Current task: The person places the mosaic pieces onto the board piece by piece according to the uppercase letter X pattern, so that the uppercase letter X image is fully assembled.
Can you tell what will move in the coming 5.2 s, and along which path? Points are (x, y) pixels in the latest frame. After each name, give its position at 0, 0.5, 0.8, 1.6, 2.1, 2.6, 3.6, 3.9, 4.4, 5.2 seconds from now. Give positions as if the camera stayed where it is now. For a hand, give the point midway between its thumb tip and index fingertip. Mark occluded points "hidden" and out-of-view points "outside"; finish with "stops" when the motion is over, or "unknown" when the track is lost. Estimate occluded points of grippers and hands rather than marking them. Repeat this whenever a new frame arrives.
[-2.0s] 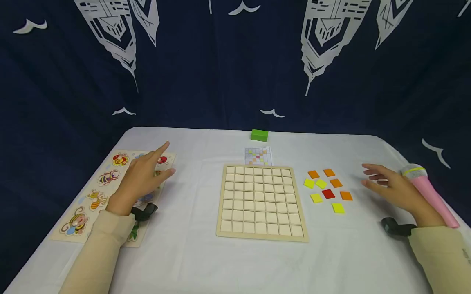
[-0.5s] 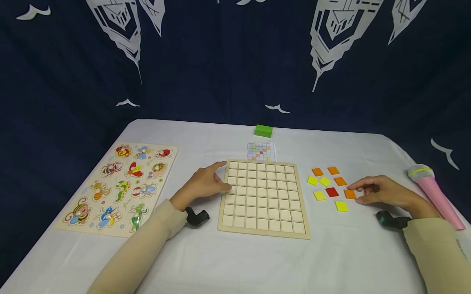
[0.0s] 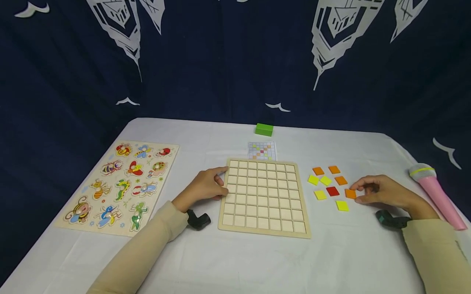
orange square mosaic tile: (350, 194) (350, 188) (346, 183) (323, 175) (300, 167) (281, 164) (249, 166) (245, 169) (242, 170) (242, 171)
right hand: (359, 196) (358, 190) (353, 185) (330, 176) (308, 169) (289, 164) (256, 167) (252, 169) stops

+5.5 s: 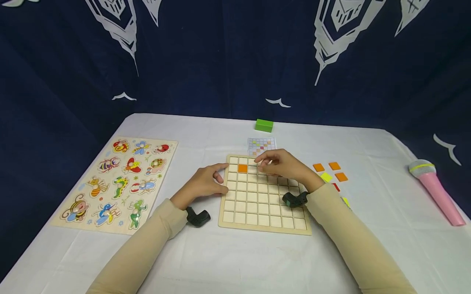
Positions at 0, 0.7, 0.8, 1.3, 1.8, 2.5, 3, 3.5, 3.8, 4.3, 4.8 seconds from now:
yellow square mosaic tile: (321, 191) (321, 191) (321, 191) (321, 191) (321, 191) (322, 191) (321, 182) (308, 174) (300, 170) (289, 169) (283, 170)
right hand: (263, 166) (294, 170) (299, 173) (325, 186) (330, 190) (329, 193) (328, 184) (316, 175) (308, 172) (297, 170) (290, 171)

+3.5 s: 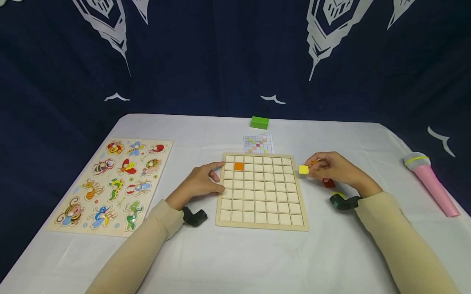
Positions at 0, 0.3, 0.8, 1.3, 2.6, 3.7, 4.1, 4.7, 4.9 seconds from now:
yellow square mosaic tile: (303, 170) (296, 167) (285, 165) (279, 167) stops
right hand: (312, 171) (304, 168) (293, 166) (286, 168) (298, 160) (343, 162) (346, 164) (344, 170) (344, 171)

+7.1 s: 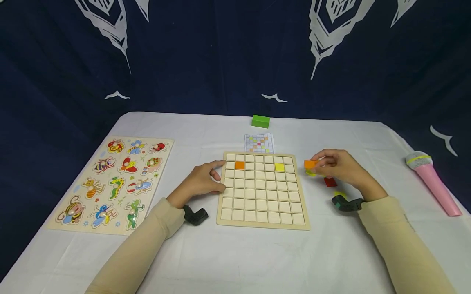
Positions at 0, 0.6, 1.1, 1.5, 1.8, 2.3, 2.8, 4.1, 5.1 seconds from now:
orange square mosaic tile: (309, 164) (297, 168) (285, 168) (274, 168) (268, 171) (258, 172) (251, 173) stops
right hand: (317, 165) (305, 169) (292, 170) (280, 171) (274, 173) (265, 174) (258, 175) (262, 169) (304, 161)

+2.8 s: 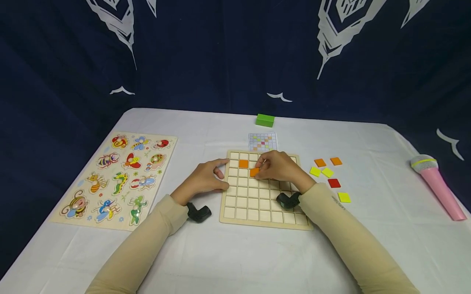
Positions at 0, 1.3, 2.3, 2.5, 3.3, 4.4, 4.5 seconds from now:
right hand: (262, 174) (266, 169) (309, 161) (318, 159) (323, 168) (322, 173) (321, 172)

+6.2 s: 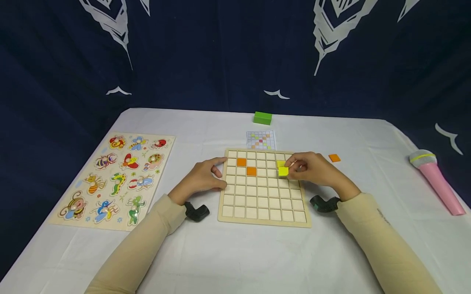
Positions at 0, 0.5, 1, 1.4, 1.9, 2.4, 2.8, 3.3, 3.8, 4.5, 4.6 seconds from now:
yellow square mosaic tile: (283, 171) (276, 171) (272, 171) stops
right hand: (292, 173) (284, 172) (280, 173) (280, 174) (286, 170) (311, 168) (334, 168) (343, 174) (342, 181) stops

